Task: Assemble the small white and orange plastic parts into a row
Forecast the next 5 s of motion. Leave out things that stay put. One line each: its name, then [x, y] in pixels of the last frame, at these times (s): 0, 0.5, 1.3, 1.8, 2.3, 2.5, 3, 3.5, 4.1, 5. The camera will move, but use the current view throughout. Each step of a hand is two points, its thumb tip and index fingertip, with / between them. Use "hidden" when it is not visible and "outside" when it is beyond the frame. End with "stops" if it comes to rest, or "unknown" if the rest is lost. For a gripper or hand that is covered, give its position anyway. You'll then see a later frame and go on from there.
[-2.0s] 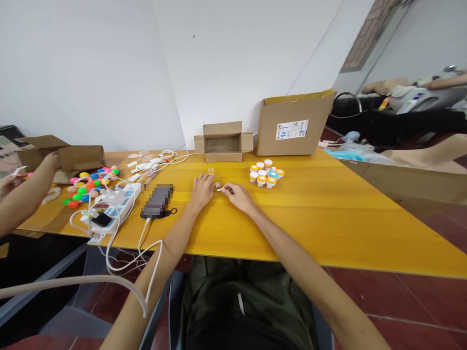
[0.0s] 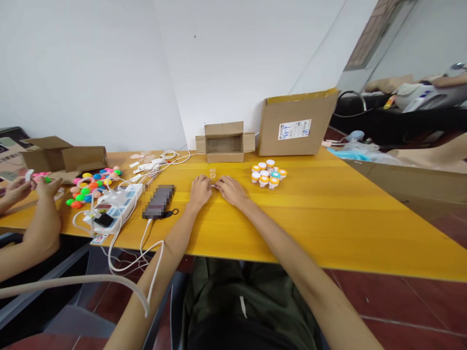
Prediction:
left hand: [207, 185]/[213, 183] [207, 185]/[214, 182] [206, 185]/[209, 180] [206, 188]/[209, 182] [210, 189]/[214, 182] [213, 193]/[220, 183] [220, 192]/[225, 183] [220, 192]/[227, 183] [226, 194]/[228, 183] [226, 193]/[227, 182]
right hand: [214, 187]/[212, 189] [214, 183]/[209, 183] [214, 185]/[209, 183] [217, 183]/[211, 180] [221, 184]/[215, 182] [223, 188]/[216, 185] [222, 189]/[217, 188] [218, 190]/[219, 189] [224, 190]/[220, 189] [219, 189]/[221, 188]

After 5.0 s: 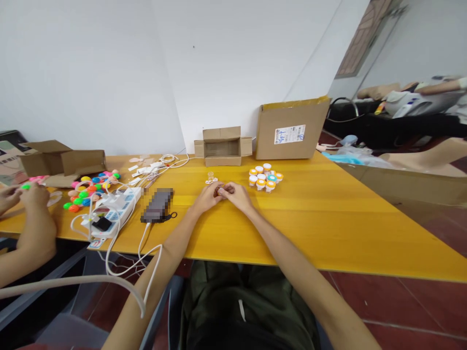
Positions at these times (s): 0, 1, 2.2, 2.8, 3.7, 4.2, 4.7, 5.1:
small white plastic cap: [220, 190] [220, 190] [222, 192] [220, 191] [222, 190] [226, 184] [232, 188] hidden
right hand: [218, 192]/[220, 192] [217, 193]/[219, 192] [225, 191]/[220, 191] [219, 193]/[220, 194] [220, 193]/[219, 193] [225, 184]/[225, 188] [227, 189]/[226, 190] [225, 193]/[221, 195]

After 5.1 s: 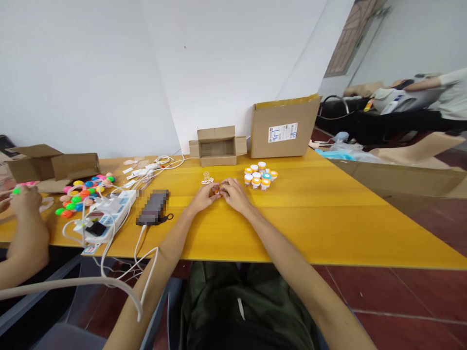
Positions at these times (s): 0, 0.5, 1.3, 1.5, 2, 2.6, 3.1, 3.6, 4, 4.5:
right hand: [221, 192]/[217, 195] [219, 193]/[216, 195] [221, 193]/[219, 195] [221, 192]/[218, 195] [223, 193]/[218, 195] [224, 193]/[218, 194] [225, 192]/[222, 194] [223, 189]/[221, 190] stops

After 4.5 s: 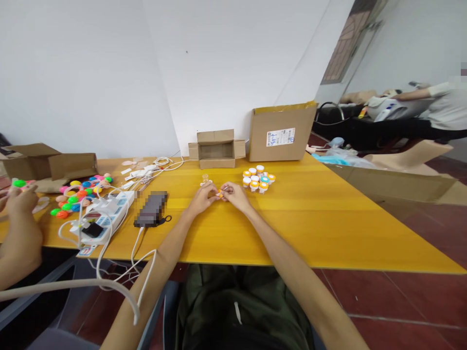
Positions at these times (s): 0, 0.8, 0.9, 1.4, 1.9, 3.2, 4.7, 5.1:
orange plastic ring: [219, 195] [220, 195] [220, 195] [221, 193] [227, 186] [229, 185] [220, 190] [218, 190]
right hand: [219, 194]/[220, 191] [219, 195]/[218, 192] [219, 194]/[217, 192] [221, 194]/[219, 191] [228, 187]/[226, 184] [230, 187]/[230, 184] [213, 190]/[216, 188] [215, 191]/[216, 187]

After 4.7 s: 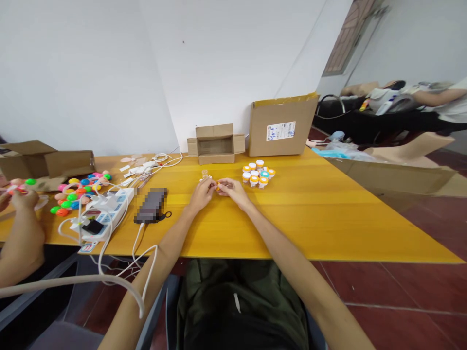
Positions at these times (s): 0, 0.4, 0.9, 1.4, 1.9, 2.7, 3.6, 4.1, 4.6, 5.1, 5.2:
orange plastic ring: [219, 186] [217, 185] [219, 184] [220, 184] [209, 183] hidden hidden hidden hidden hidden hidden

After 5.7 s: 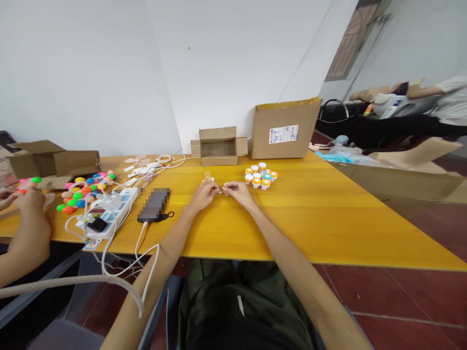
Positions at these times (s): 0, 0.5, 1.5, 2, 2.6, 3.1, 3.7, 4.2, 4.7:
left hand: [218, 189]/[218, 193] [216, 192]/[217, 195] [216, 190]/[217, 191] [216, 190]/[219, 191] [210, 188]/[214, 185] [203, 179]/[206, 179] [205, 185]/[209, 178] [204, 178]/[204, 172] [202, 176]/[201, 173]
right hand: [219, 190]/[221, 190] [221, 194]/[221, 195] [226, 191]/[221, 185] [222, 191]/[215, 190] [218, 192]/[213, 189] [205, 199]/[206, 186] [208, 199]/[207, 185] [204, 194]/[206, 177] [200, 183]/[200, 174]

